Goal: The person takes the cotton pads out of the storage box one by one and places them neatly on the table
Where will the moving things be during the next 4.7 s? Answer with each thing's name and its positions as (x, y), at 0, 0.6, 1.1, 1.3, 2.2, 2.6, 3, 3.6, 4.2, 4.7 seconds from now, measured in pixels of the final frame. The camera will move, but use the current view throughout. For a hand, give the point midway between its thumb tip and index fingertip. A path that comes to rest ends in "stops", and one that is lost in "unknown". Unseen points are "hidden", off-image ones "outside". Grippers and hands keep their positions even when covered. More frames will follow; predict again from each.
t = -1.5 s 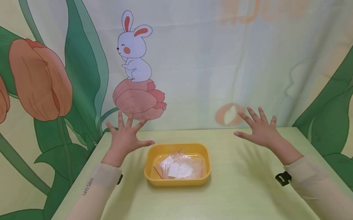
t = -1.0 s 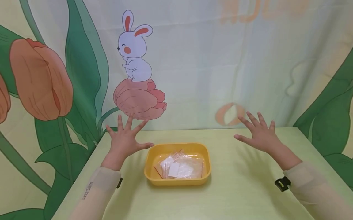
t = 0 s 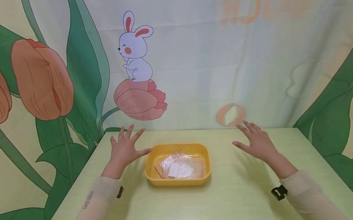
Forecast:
left hand: (146, 136) (145, 140) (145, 143) (145, 144) (143, 147) (143, 149) (146, 149) stops
right hand: (225, 131) (223, 136) (222, 138) (221, 140) (213, 146) (209, 145) (205, 144) (198, 144) (191, 143) (186, 142)

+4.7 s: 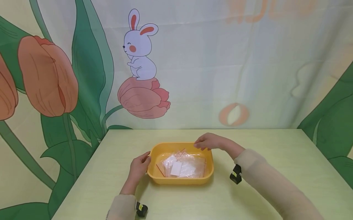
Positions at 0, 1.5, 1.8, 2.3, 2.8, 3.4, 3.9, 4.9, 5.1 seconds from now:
clear zip bag with cotton pad: (188, 167) (188, 167) (188, 167) (189, 167) (188, 166) (187, 166) (186, 164) (188, 159) (190, 158)
right hand: (189, 142) (184, 149) (185, 150) (187, 149) (186, 151) (185, 150) (183, 148) (182, 140) (182, 138)

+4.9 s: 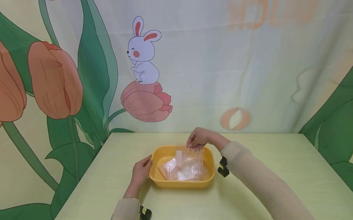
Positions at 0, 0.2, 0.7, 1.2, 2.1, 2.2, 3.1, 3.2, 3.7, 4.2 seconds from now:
clear zip bag with cotton pad: (189, 162) (191, 161) (196, 155) (209, 147) (230, 143) (232, 145) (244, 161) (245, 163) (251, 169) (256, 173)
right hand: (183, 143) (184, 142) (188, 136) (201, 131) (220, 128) (222, 130) (233, 143) (235, 145) (242, 152) (248, 159)

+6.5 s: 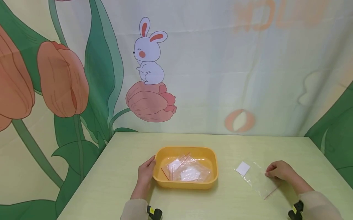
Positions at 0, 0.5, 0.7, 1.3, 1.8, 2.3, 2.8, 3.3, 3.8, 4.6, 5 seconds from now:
right hand: (253, 166) (253, 165) (253, 161) (246, 148) (230, 141) (211, 139) (197, 140) (187, 141) (182, 147) (182, 154) (184, 158)

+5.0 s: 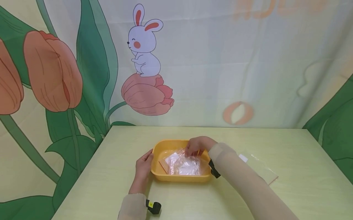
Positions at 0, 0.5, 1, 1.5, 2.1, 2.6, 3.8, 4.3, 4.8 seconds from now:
clear zip bag with cotton pad: (185, 164) (185, 165) (184, 163) (185, 160) (187, 156) (191, 150) (208, 148) (220, 150) (233, 154)
right hand: (182, 152) (182, 154) (181, 151) (182, 147) (184, 142) (188, 139) (207, 139) (218, 141) (229, 146)

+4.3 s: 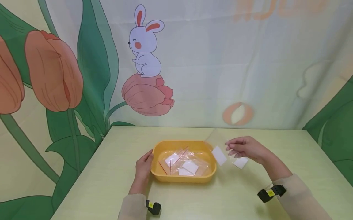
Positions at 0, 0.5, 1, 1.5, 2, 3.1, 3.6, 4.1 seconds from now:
clear zip bag with cotton pad: (220, 151) (233, 155) (244, 160) (256, 167) (258, 168) stops
right hand: (218, 142) (229, 147) (236, 153) (247, 158) (251, 157) (254, 161) stops

